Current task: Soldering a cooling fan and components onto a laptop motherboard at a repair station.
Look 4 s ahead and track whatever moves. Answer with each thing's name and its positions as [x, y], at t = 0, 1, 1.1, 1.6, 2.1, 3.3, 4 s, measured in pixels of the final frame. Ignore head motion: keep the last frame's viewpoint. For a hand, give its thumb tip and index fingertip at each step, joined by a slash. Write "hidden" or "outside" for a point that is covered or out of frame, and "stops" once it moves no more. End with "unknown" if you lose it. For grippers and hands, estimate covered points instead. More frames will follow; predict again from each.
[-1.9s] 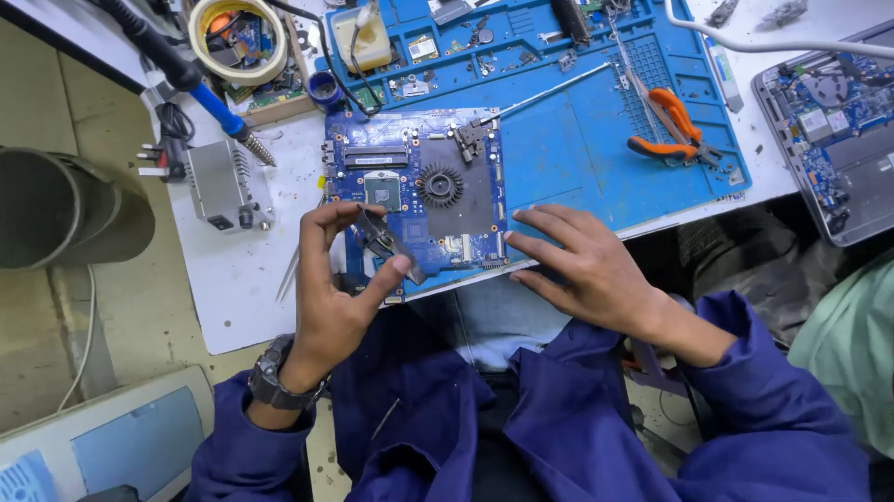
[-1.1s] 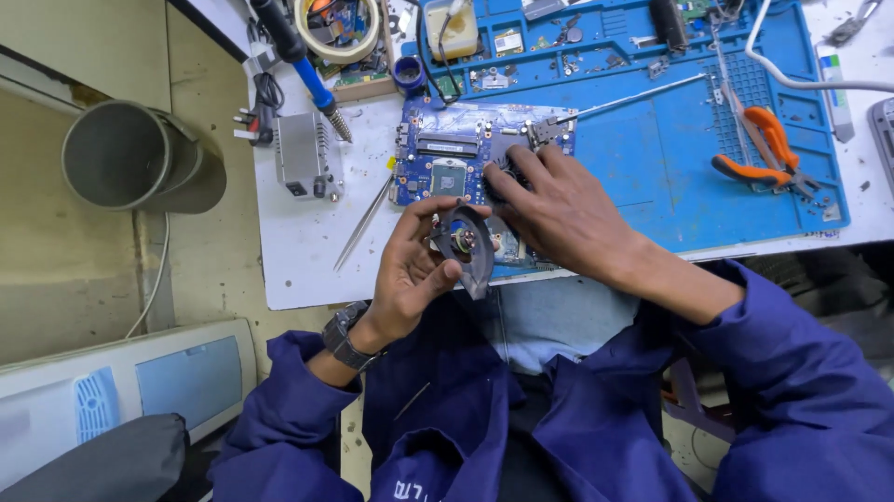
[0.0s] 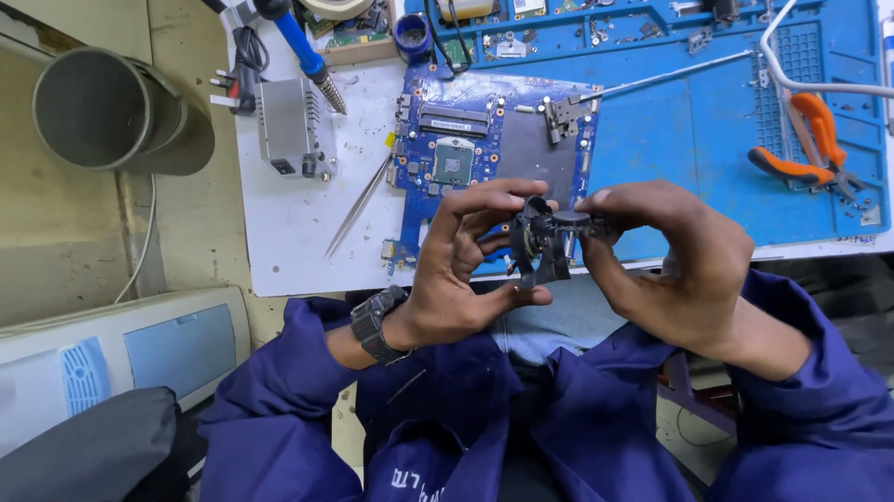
black fan housing: [538, 243] [527, 246] [524, 244] [520, 248] [535, 257] [539, 253] [530, 233]
black fan impeller: [573, 223] [531, 232] [525, 231] [505, 233] [522, 244] [526, 256] [517, 240]
left hand: [547, 302]/[514, 209] [539, 297]/[504, 208] [539, 293]/[502, 208] [535, 292]/[493, 213] [506, 254]/[523, 232] [553, 308]/[512, 207] [548, 285]/[483, 210]
right hand: [584, 230]/[604, 203] [554, 249]/[563, 235] [539, 260]/[551, 237] [539, 285]/[536, 241] [561, 247]/[544, 232] [575, 265]/[564, 250] [562, 258]/[581, 243]

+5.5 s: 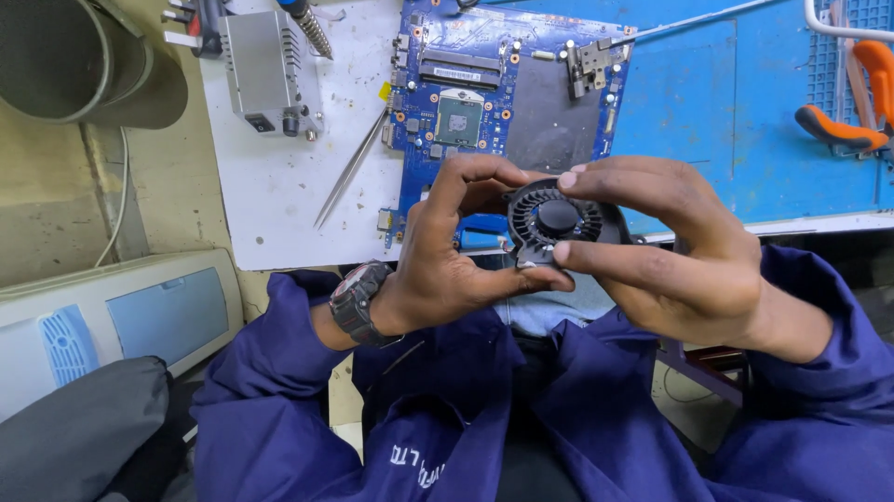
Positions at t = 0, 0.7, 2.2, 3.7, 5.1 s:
black fan housing: [562, 223] [569, 232] [560, 212] [564, 250] [569, 256]
left hand: [562, 290]/[520, 181] [558, 302]/[529, 202] [561, 276]/[513, 178] [563, 270]/[575, 200] [567, 279]/[571, 212]
right hand: [593, 242]/[559, 246] [600, 261]/[591, 227] [559, 261]/[549, 237] [567, 255]/[568, 229] [554, 257]/[564, 244]

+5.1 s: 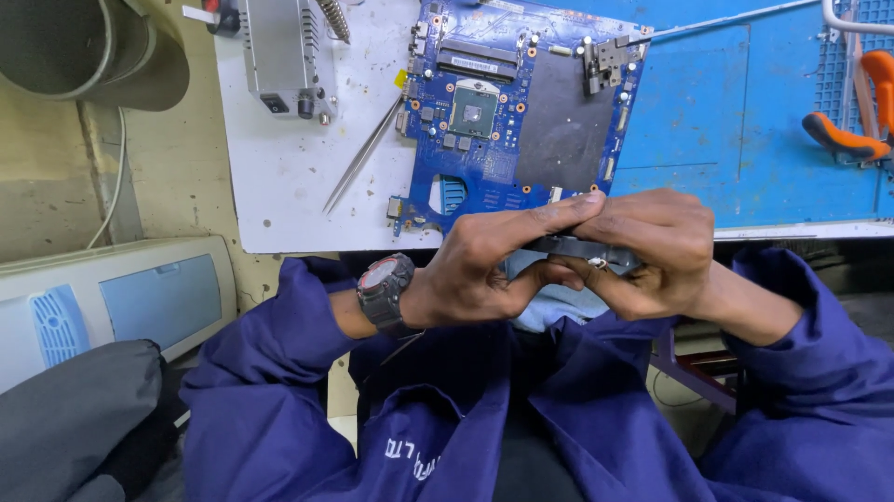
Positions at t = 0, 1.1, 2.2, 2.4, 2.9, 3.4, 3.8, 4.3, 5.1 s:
black fan housing: [580, 251] [583, 219] [565, 206] [571, 209] [569, 202] [555, 218] [548, 221] [546, 187] [558, 198]
left hand: [576, 274]/[585, 206] [559, 228]/[561, 200] [555, 213]/[553, 197] [553, 214]/[565, 177] [546, 208]/[553, 181] [529, 186]/[559, 160] [526, 189]/[560, 166] [564, 238]/[569, 129] [563, 241]/[573, 140]
right hand: [566, 251]/[575, 239] [588, 215]/[576, 215] [576, 212]/[581, 188] [577, 213]/[584, 190] [573, 206]/[582, 189] [575, 247]/[567, 180] [561, 244]/[569, 180] [560, 210]/[566, 180] [557, 239]/[581, 189]

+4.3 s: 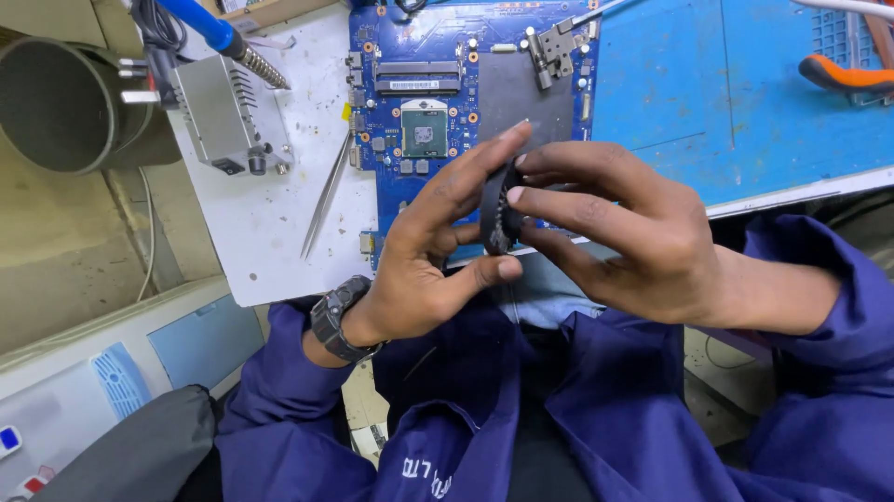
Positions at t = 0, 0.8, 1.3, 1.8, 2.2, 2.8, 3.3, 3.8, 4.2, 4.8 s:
black fan housing: [499, 209] [511, 220] [476, 192] [489, 224] [530, 222] [553, 214] [535, 202] [539, 205] [540, 210] [546, 229]
black fan impeller: [508, 212] [523, 222] [572, 216] [664, 73] stops
left hand: [525, 263]/[510, 145] [518, 270]/[521, 152] [482, 248]/[466, 117] [534, 284]/[490, 163] [510, 262]/[491, 213] [517, 245]/[516, 226] [517, 237]/[515, 211] [524, 239]/[524, 222] [527, 244]/[527, 227] [504, 226]/[509, 215]
right hand: [523, 227]/[518, 199] [519, 262]/[535, 207] [572, 266]/[594, 188] [591, 203]/[610, 129] [565, 232]/[561, 189] [555, 230]/[563, 196] [548, 222]/[578, 174] [543, 223]/[547, 173] [545, 230]/[546, 181] [553, 246]/[568, 218]

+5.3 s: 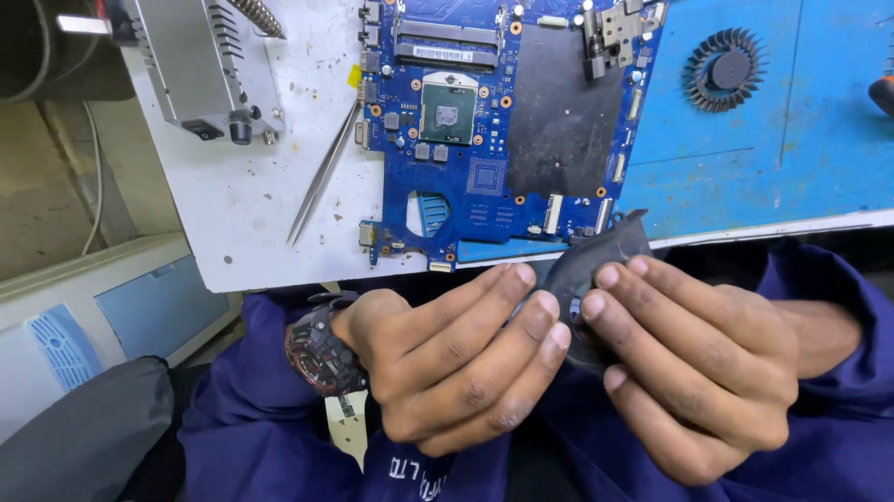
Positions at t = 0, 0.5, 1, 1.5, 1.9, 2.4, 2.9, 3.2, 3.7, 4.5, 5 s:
black fan housing: [590, 279] [578, 285] [561, 291] [559, 288] [565, 261] [559, 257] [553, 261] [554, 255] [561, 234] [539, 253] [522, 252]
left hand: [525, 370]/[561, 332] [544, 349]/[558, 324] [546, 323]/[540, 316] [549, 324]/[532, 294] [532, 289]/[542, 268] [529, 275]/[525, 262] [524, 283]/[497, 273] [525, 270]/[513, 258] [528, 264]/[546, 210] [540, 266]/[554, 221] [546, 267]/[554, 230]
right hand: [619, 369]/[625, 373] [620, 358]/[610, 355] [588, 346]/[620, 341] [573, 333]/[590, 295] [559, 279]/[581, 219] [552, 275]/[574, 219] [540, 275]/[561, 232] [540, 265]/[567, 223] [560, 233]/[594, 187] [560, 258]/[578, 201] [571, 253]/[608, 224]

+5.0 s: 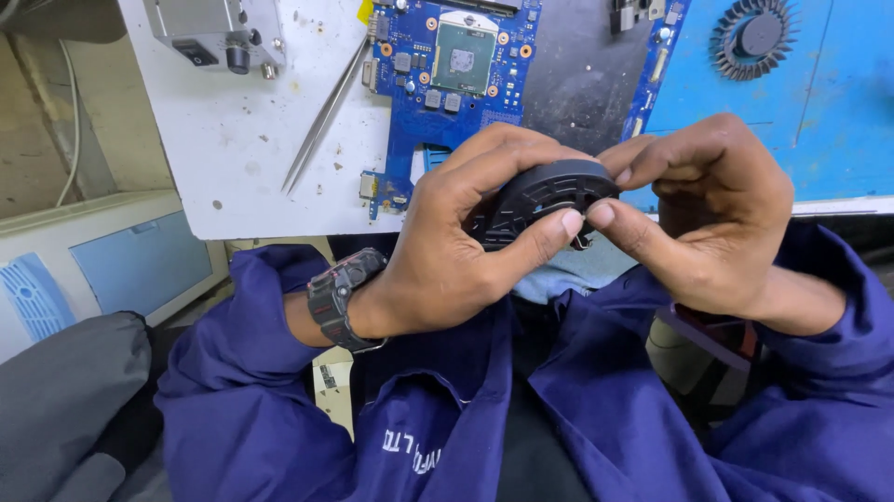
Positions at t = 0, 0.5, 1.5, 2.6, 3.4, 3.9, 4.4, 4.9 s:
black fan housing: [548, 202] [445, 219] [442, 152] [437, 135] [440, 138] stops
blue-handled soldering iron: outside outside hidden [757, 152] [744, 159] [749, 158] [749, 160] [756, 163]
left hand: [578, 215]/[589, 176] [473, 225]/[500, 178] [464, 155]/[474, 103] [450, 143]/[469, 103] [457, 144]/[474, 104] [457, 147]/[476, 106] stops
right hand: [597, 209]/[641, 179] [584, 166]/[595, 131] unknown

